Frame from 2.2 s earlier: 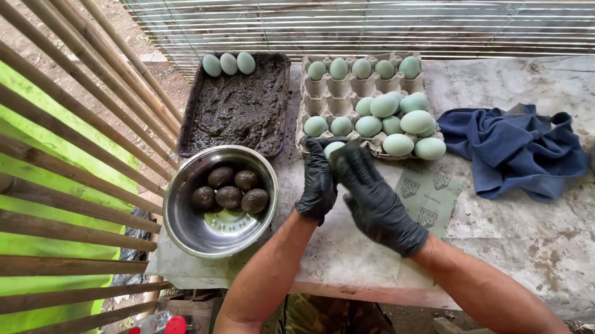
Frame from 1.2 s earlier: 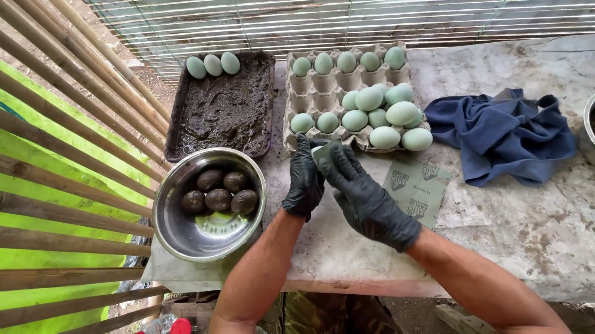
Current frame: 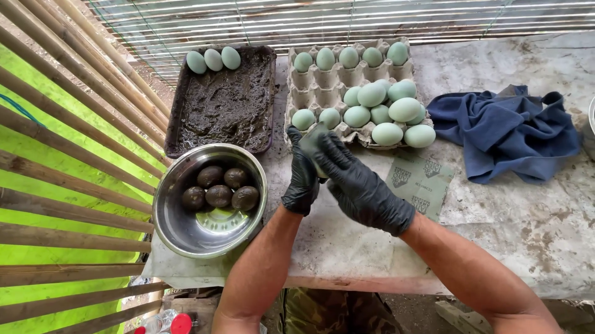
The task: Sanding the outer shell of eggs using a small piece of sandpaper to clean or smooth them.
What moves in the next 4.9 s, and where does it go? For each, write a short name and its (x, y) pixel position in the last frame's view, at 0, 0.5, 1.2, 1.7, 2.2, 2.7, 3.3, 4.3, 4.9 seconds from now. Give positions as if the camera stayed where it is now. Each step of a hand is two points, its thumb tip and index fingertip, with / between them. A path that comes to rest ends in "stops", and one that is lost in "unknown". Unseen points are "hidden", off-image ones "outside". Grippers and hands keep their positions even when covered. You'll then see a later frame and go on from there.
pale blue-green egg: (320, 163) (313, 157) (328, 142) (337, 137) (338, 139) (339, 142) hidden (341, 153) (343, 155)
small piece of sandpaper: (315, 145) (322, 155) (340, 139) (348, 124) (335, 133) (349, 129) (335, 137) (351, 130) (344, 143)
left hand: (288, 126)/(327, 142) (282, 127)/(321, 145) (323, 131)/(328, 127) (330, 127)/(334, 127) (331, 123)/(344, 121) (329, 125)/(338, 124) (331, 133)/(339, 128) (328, 122)/(340, 125) (338, 135)/(340, 130)
right hand: (320, 183)/(306, 152) (333, 197)/(317, 165) (345, 168)/(337, 138) (344, 163)/(341, 129) (332, 177)/(324, 143) (346, 165)/(341, 131) (343, 177)/(331, 149) (334, 170)/(332, 135) (353, 180)/(342, 148)

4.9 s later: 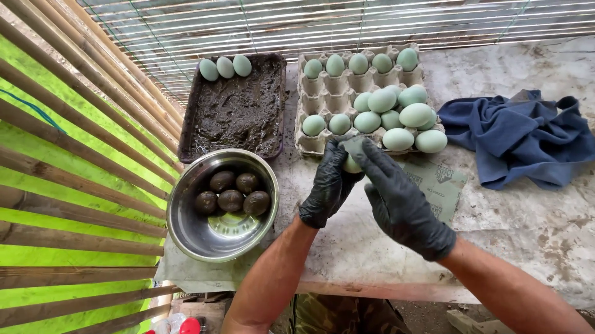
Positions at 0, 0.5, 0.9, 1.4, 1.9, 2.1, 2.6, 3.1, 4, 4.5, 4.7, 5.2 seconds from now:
pale blue-green egg: (352, 161) (352, 158) (351, 155) (355, 156) (354, 162) (354, 164) (338, 167) (354, 161) (335, 147) (345, 148) (338, 145) (336, 145)
small piece of sandpaper: (354, 149) (352, 148) (360, 135) (357, 132) (352, 152) (349, 140) (352, 153) (354, 134) (350, 143) (358, 131) (352, 147) (350, 137)
left hand: (347, 142)/(349, 136) (339, 128)/(353, 130) (343, 133)/(356, 133) (351, 137)/(354, 131) (342, 139)/(348, 136) (348, 141)/(354, 143) (336, 145)/(345, 148) (347, 139)/(359, 144) (315, 125)/(336, 124) (329, 125)/(348, 129) (325, 120)/(345, 128) (331, 127)/(349, 132)
right hand: (362, 186)/(351, 155) (349, 188)/(339, 156) (349, 173)/(347, 138) (355, 171)/(350, 134) (359, 189)/(347, 159) (353, 178)/(345, 145) (362, 196)/(344, 159) (354, 179)/(345, 144) (346, 189)/(340, 156) (345, 177)/(347, 138) (347, 192)/(340, 158) (343, 187)/(338, 151)

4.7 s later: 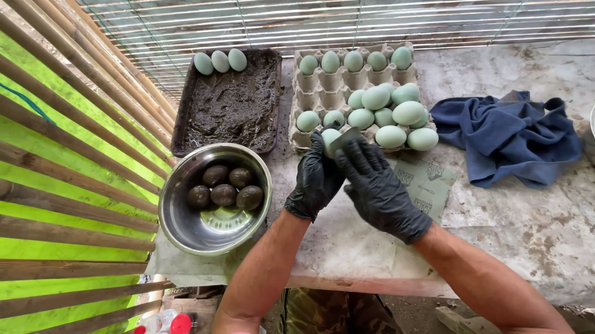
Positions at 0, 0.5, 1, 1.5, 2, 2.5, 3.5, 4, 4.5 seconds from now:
pale blue-green egg: (332, 142) (330, 141) (329, 141) (337, 148) (327, 146) (334, 153) (329, 150) (327, 148) (340, 159)
small piece of sandpaper: (346, 144) (344, 134) (339, 148) (352, 132) (329, 151) (347, 142) (336, 145) (333, 154) (335, 143)
left hand: (320, 117)/(339, 125) (325, 124)/(344, 129) (319, 117)/(334, 125) (327, 128)/(338, 126) (322, 129)/(332, 130) (320, 126)/(336, 130) (310, 134)/(337, 133) (316, 137)/(332, 133) (344, 141)/(335, 125)
right hand: (341, 188)/(334, 155) (337, 183)/(332, 147) (335, 193)/(327, 161) (342, 175)/(342, 138) (325, 202)/(316, 168) (341, 187)/(336, 150) (335, 188)/(329, 155) (331, 190)/(324, 159) (340, 174)/(329, 145)

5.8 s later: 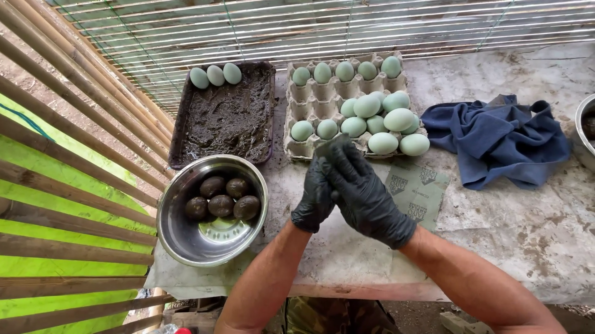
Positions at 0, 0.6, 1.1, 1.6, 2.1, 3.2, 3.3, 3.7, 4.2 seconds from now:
small piece of sandpaper: (333, 149) (340, 142) (339, 152) (335, 141) (331, 153) (343, 137) (338, 139) (329, 154) (344, 141)
left hand: (340, 148)/(338, 136) (334, 138)/(346, 137) (329, 142)/(339, 137) (337, 140)/(348, 141) (322, 131)/(336, 135) (312, 119)/(339, 126) (310, 121)/(336, 127) (312, 125)/(336, 129) (313, 131)/(333, 133)
right hand: (325, 192)/(317, 161) (332, 184)/(326, 151) (338, 190)/(329, 159) (335, 180)/(326, 149) (333, 193)/(321, 165) (334, 184)/(332, 146) (328, 189)/(322, 153) (324, 208)/(318, 169) (335, 186)/(332, 151)

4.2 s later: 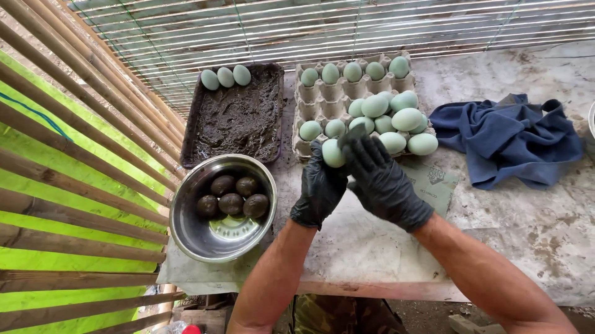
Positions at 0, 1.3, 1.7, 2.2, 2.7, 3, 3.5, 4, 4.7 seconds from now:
pale blue-green egg: (334, 153) (352, 122) (354, 133) (344, 158) (346, 155) (347, 153) (349, 149) (351, 153) (347, 160)
small piece of sandpaper: (351, 140) (354, 126) (353, 141) (349, 130) (324, 162) (340, 141) (366, 119) (366, 120) (351, 139)
left hand: (321, 131)/(341, 133) (353, 113)/(364, 106) (346, 119)/(360, 119) (335, 139)/(341, 136) (331, 128)/(345, 124) (341, 124)/(358, 121) (344, 123)/(354, 136) (343, 123)/(357, 140) (353, 137)/(361, 146)
right hand: (343, 185)/(340, 151) (346, 164)/(337, 133) (348, 173)/(337, 152) (353, 173)/(337, 142) (341, 200)/(319, 183) (347, 176)/(334, 154) (369, 157)/(362, 131) (373, 166)/(368, 126) (357, 184)/(349, 148)

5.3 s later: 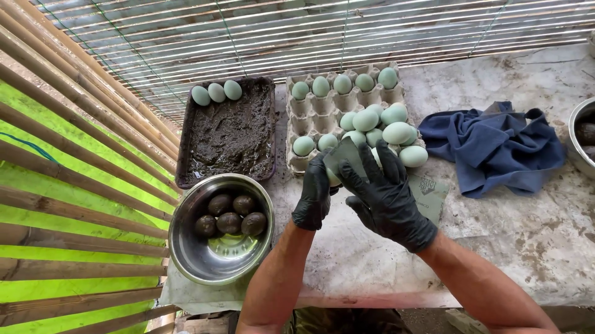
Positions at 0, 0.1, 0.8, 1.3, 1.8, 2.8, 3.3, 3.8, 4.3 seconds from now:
small piece of sandpaper: (343, 159) (343, 155) (341, 153) (343, 162) (344, 157) (339, 166) (327, 180) (320, 188) (324, 190)
left hand: (336, 142)/(345, 156) (336, 142)/(346, 155) (343, 151)/(351, 151) (338, 138)/(347, 148) (350, 161)/(343, 156) (347, 155)/(351, 157) (329, 147)/(342, 158) stops
right hand: (344, 199)/(337, 166) (339, 193)/(336, 160) (331, 202)/(335, 153) (334, 213)/(338, 164) (339, 199)/(339, 158) (338, 204)/(334, 170) (333, 211)/(325, 181) (328, 221)/(318, 188) (332, 224)/(326, 187)

